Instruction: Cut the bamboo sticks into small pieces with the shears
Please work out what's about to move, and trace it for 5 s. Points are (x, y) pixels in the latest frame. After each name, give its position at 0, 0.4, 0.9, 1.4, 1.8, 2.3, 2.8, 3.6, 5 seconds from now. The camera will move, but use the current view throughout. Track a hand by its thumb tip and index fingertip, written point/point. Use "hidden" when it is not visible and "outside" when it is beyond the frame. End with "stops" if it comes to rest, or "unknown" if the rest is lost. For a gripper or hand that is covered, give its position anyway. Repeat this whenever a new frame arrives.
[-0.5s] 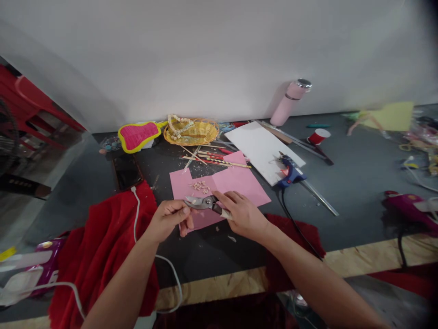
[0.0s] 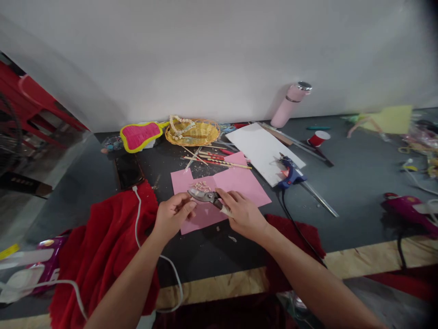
left hand: (195, 202)/(196, 202) (193, 205)/(196, 213) (194, 202)/(196, 209) (192, 203)/(196, 210) (194, 204)/(194, 212) (194, 203)/(197, 206) (192, 203)/(195, 211) (194, 208)/(195, 214) (195, 203)/(196, 208)

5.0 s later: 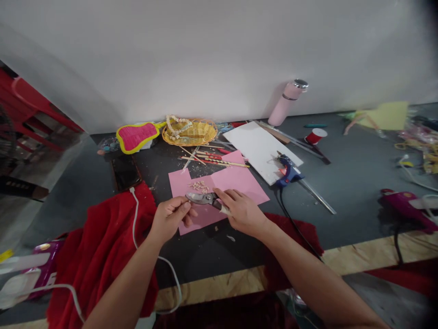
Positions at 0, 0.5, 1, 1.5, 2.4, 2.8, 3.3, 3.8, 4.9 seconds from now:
left hand: (192, 203)/(194, 209) (192, 205)/(192, 212) (193, 209)/(194, 215) (192, 202)/(196, 206) (192, 205)/(192, 213) (190, 204)/(191, 211) (193, 202)/(195, 204) (192, 204)/(193, 212) (190, 213)/(192, 222)

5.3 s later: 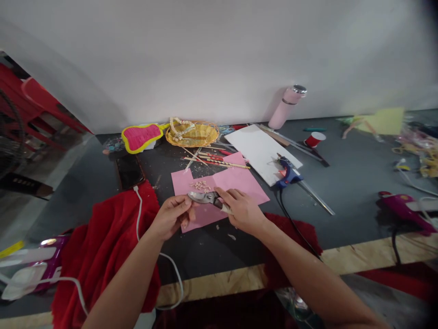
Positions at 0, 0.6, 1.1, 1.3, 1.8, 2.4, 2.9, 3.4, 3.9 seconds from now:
right hand: (228, 207)/(215, 189) (232, 206)/(218, 184) (232, 206)/(221, 202) (232, 209)/(218, 200) (230, 208)/(217, 197) (229, 209)/(217, 197) (228, 207)/(218, 193) stops

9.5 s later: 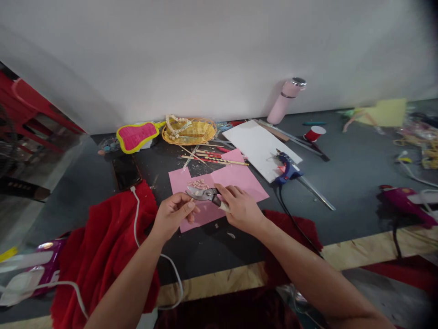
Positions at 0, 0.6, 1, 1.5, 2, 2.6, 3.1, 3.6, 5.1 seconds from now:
red-handled pruning shears: (214, 196) (212, 202) (212, 198) (212, 198) (212, 201) (230, 173) (236, 170) (234, 175) (227, 179)
thin bamboo stick: (192, 199) (191, 207) (191, 203) (192, 202) (190, 206) (185, 198) (172, 187) (177, 189) (186, 199)
left hand: (194, 203)/(193, 207) (195, 209)/(194, 214) (194, 205)/(192, 211) (195, 204)/(194, 210) (194, 209)/(195, 214) (184, 204)/(184, 207) (176, 192)/(177, 195) (179, 197)/(180, 197) (187, 204)/(193, 200)
right hand: (225, 204)/(215, 186) (227, 210)/(212, 188) (225, 206)/(213, 189) (230, 209)/(215, 184) (227, 208)/(211, 188) (232, 185)/(236, 166) (238, 179)/(236, 175) (243, 176)/(239, 177) (234, 187)/(229, 186)

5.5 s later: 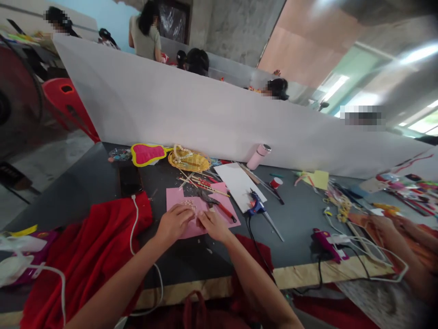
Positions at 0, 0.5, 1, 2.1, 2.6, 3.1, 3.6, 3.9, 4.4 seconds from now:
thin bamboo stick: (192, 211) (200, 215) (187, 202) (184, 205) (183, 204) (180, 202) (172, 197) stops
left hand: (192, 216)/(197, 216) (198, 217)/(202, 217) (186, 205)/(189, 202) (184, 209)/(185, 208) (183, 207)/(186, 206) (180, 204)/(182, 203) (174, 199)/(176, 198) stops
right hand: (200, 211)/(199, 226) (208, 209)/(207, 227) (208, 208)/(204, 218) (205, 216)/(196, 208) (208, 213)/(201, 206) (207, 212)/(200, 206) (199, 210)/(191, 203) (192, 208)/(182, 201) (208, 207)/(203, 202)

